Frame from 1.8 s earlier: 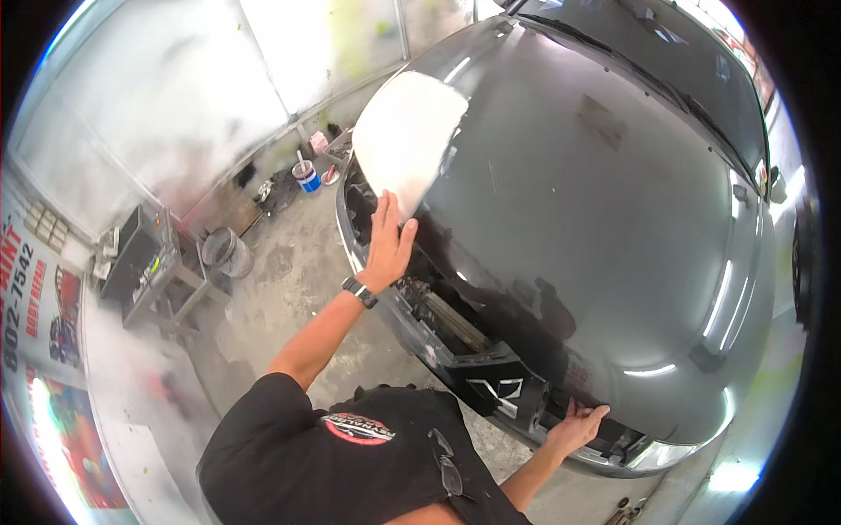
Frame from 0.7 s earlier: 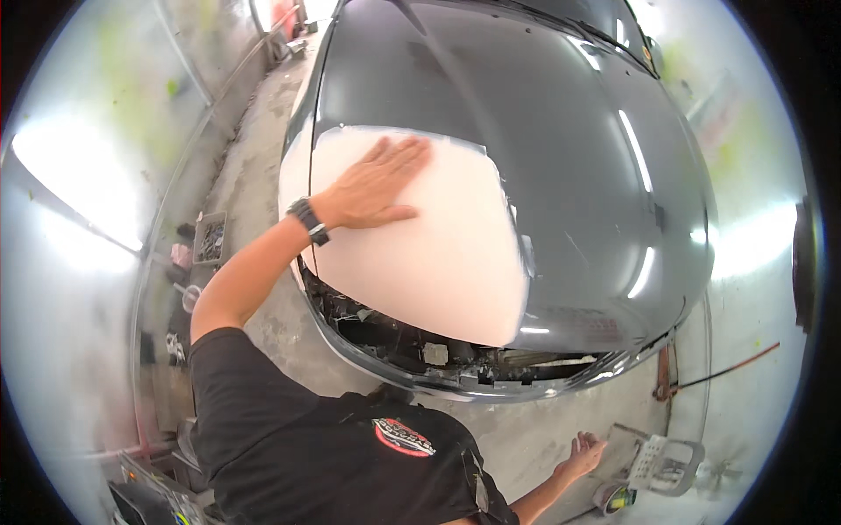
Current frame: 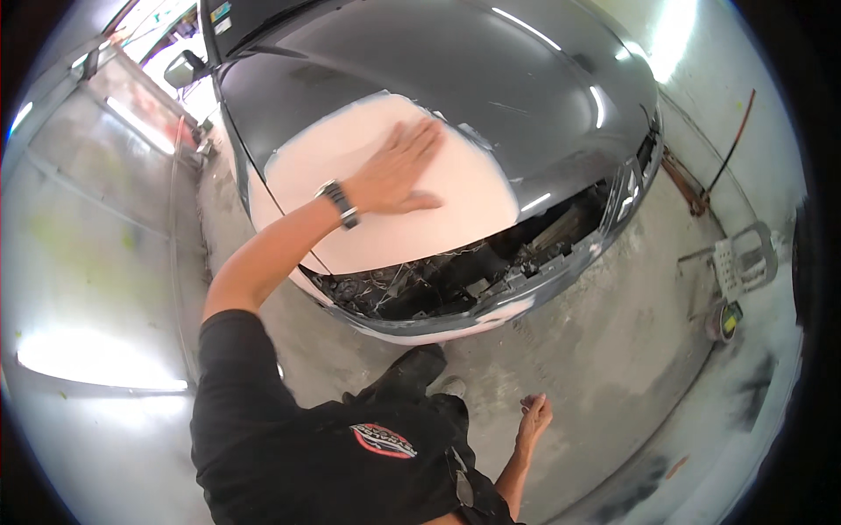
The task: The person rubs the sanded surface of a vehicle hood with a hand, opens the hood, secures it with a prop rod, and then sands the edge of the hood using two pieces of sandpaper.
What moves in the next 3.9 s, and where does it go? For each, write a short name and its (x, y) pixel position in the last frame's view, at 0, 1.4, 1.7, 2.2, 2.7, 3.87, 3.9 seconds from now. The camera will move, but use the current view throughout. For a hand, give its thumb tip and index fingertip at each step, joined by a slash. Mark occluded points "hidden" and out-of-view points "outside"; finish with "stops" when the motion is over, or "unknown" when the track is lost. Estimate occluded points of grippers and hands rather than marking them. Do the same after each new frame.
left hand: (437, 200)/(439, 134) (480, 220)/(496, 159) (384, 255)/(406, 200) (409, 219)/(431, 160) (399, 276)/(407, 216) (438, 154)/(399, 105) (445, 172)/(409, 116)
right hand: (543, 395)/(528, 400) (388, 448)/(380, 450) (390, 441)/(383, 443) (390, 437)/(384, 439) (406, 439)/(400, 440) (447, 443)/(439, 445) (445, 443)/(436, 445)

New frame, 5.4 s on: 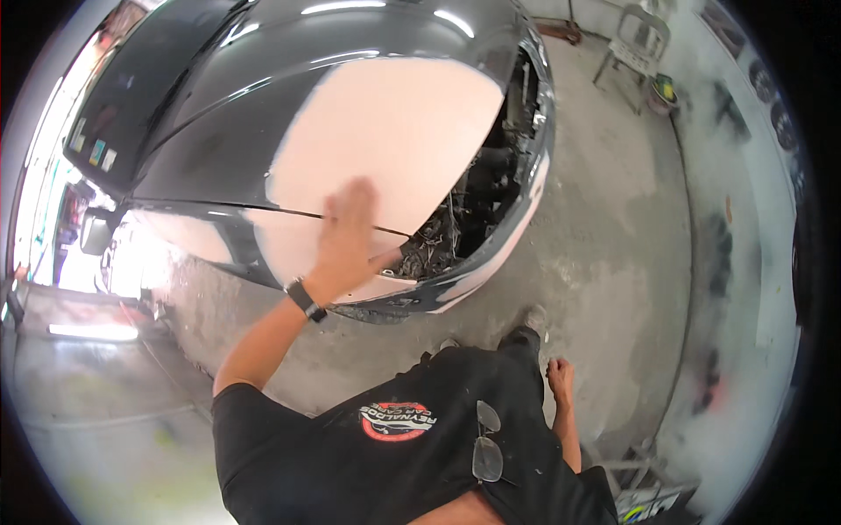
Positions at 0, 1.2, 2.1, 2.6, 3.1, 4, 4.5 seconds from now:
dark gray car hood with pink filler patch: (335, 92) (335, 92) (348, 70) (353, 58) (354, 60) (375, 74) (376, 64)
left hand: (396, 249)/(373, 189) (440, 206)/(456, 184) (434, 205)/(431, 177) (433, 163)/(430, 132) (433, 193)/(428, 163) (475, 183)/(462, 146) (482, 98)/(477, 77)
right hand: (551, 356)/(550, 364) (559, 104)/(549, 116) (505, 62)/(494, 76) (506, 50)/(498, 70) (508, 34)/(494, 42) (508, 25)/(482, 39) (515, 19)/(489, 29)

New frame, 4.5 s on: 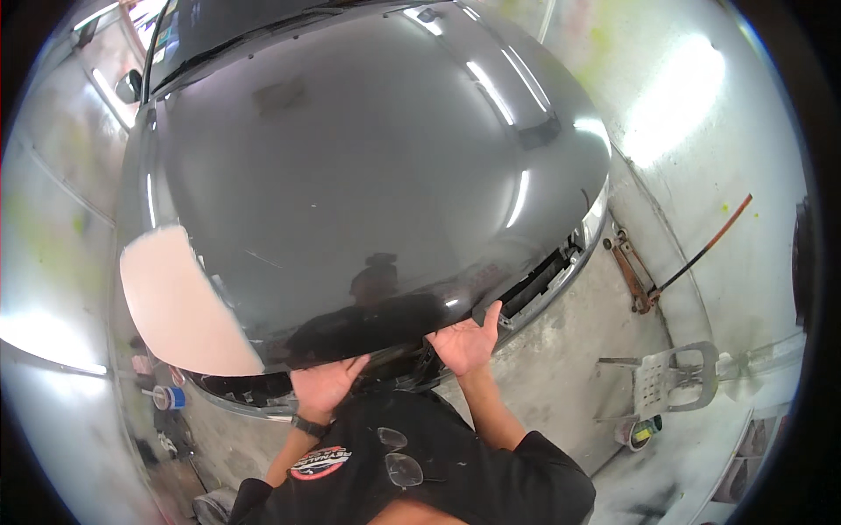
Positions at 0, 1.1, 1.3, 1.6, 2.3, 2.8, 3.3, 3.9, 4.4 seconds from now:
dark gray car hood with pink filler patch: (361, 184) (304, 207) (308, 206) (306, 206) (303, 202) (314, 198) (313, 204) (354, 191) (352, 187)
left hand: (298, 345)/(330, 323) (251, 361)/(285, 340) (256, 360)/(289, 343) (255, 358)/(289, 344) (233, 371)/(264, 351) (145, 368)/(163, 366) (154, 353)/(165, 330) stops
right hand: (500, 303)/(445, 286) (452, 312)/(425, 295) (449, 297)/(424, 281) (486, 299)/(462, 280) (521, 298)/(488, 279) (511, 299)/(481, 283) (508, 296)/(483, 280) (494, 297)/(463, 283) (483, 307)/(451, 287)

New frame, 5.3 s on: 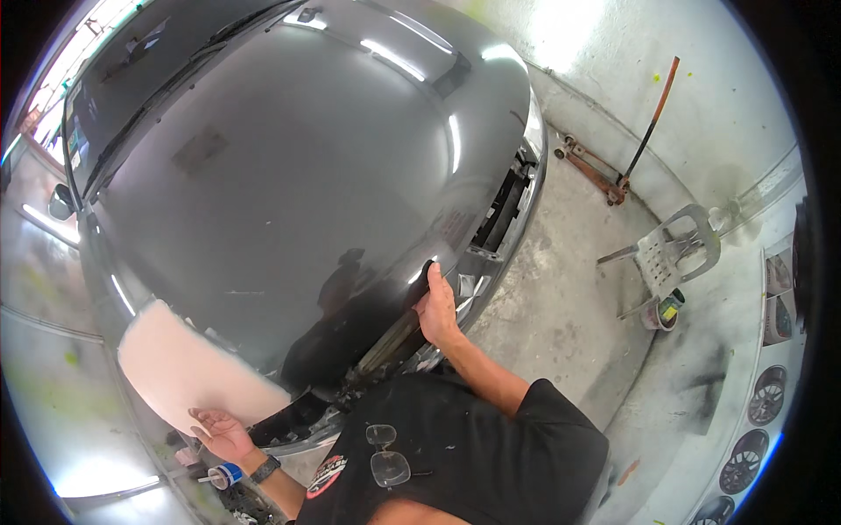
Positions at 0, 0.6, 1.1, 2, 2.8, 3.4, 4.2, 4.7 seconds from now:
dark gray car hood with pink filler patch: (296, 203) (295, 204) (297, 204) (298, 208) (302, 207) (305, 217) (342, 210) (331, 205)
left hand: (193, 429)/(189, 409) (192, 428)/(189, 409) (191, 426)/(189, 409) (190, 429)/(188, 411) (264, 410)/(281, 395) (369, 347)/(377, 337) (413, 294)/(405, 288) (399, 292)/(384, 287)
right hand: (439, 265)/(418, 278) (431, 280)/(411, 296) (405, 284)/(380, 286) (461, 255)/(424, 250) (420, 278)/(386, 278) (493, 243)/(464, 241) (488, 199)/(466, 210) (482, 204)/(466, 212)

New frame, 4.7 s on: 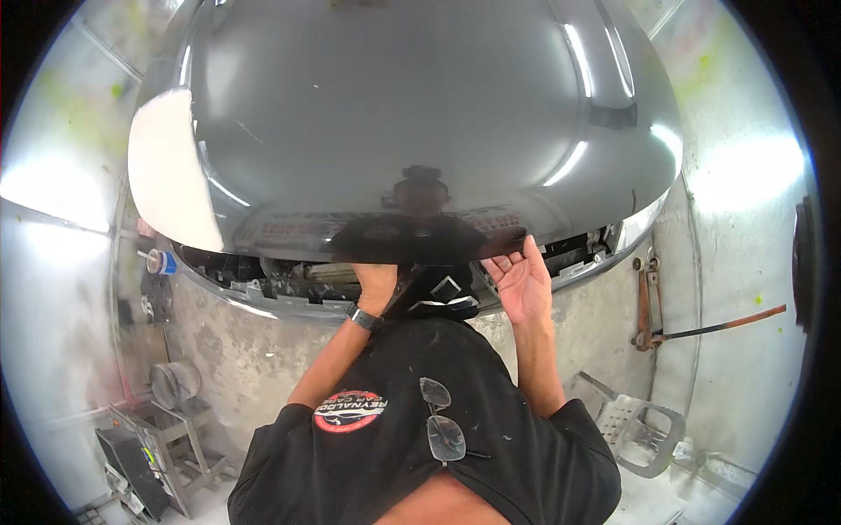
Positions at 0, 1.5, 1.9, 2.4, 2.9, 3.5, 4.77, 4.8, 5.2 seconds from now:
dark gray car hood with pink filler patch: (401, 118) (406, 123) (408, 117) (396, 123) (395, 126) (404, 122) (304, 93) (303, 93) (312, 96)
left hand: (394, 241)/(387, 226) (188, 234)/(228, 233) (190, 234)/(229, 235) (193, 226)/(227, 226) (197, 216)/(228, 214) (198, 216)/(227, 214) (181, 238)/(215, 225) stops
right hand: (532, 238)/(513, 232) (460, 251)/(424, 244) (473, 257)/(446, 228) (444, 277)/(425, 243) (415, 256)/(415, 233) (413, 243)/(430, 224) (453, 256)/(506, 253) (452, 250)/(505, 251) (462, 239)/(505, 251)

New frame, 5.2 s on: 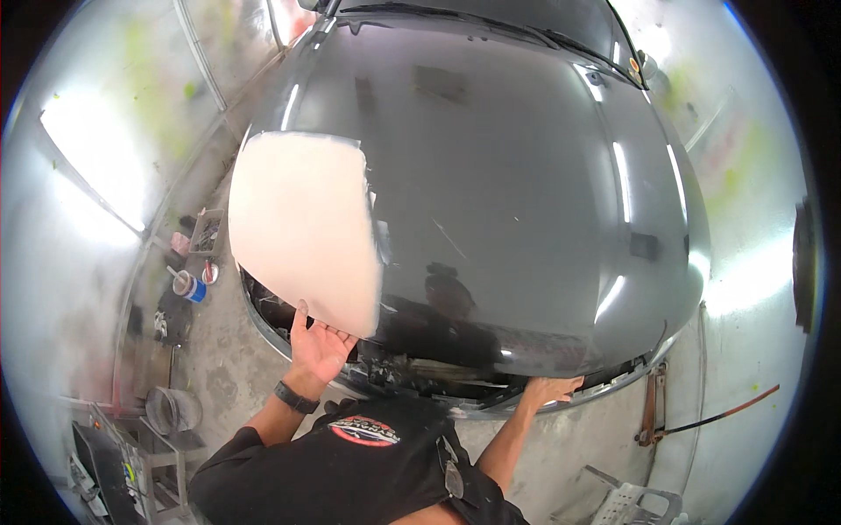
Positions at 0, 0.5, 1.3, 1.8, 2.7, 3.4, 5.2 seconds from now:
dark gray car hood with pink filler patch: (469, 206) (467, 204) (468, 205) (486, 206) (540, 206) (539, 209) (739, 116)
left hand: (301, 300)/(339, 298) (301, 299)/(339, 297) (299, 299)/(341, 298) (302, 305)/(356, 309) (337, 281)/(372, 312) (321, 285)/(367, 312) (454, 274)/(455, 263)
right hand: (551, 353)/(578, 364) (555, 356)/(579, 360) (537, 365)/(556, 360) (535, 370)/(551, 361) (538, 380)/(557, 370) (529, 377)/(537, 361) unknown

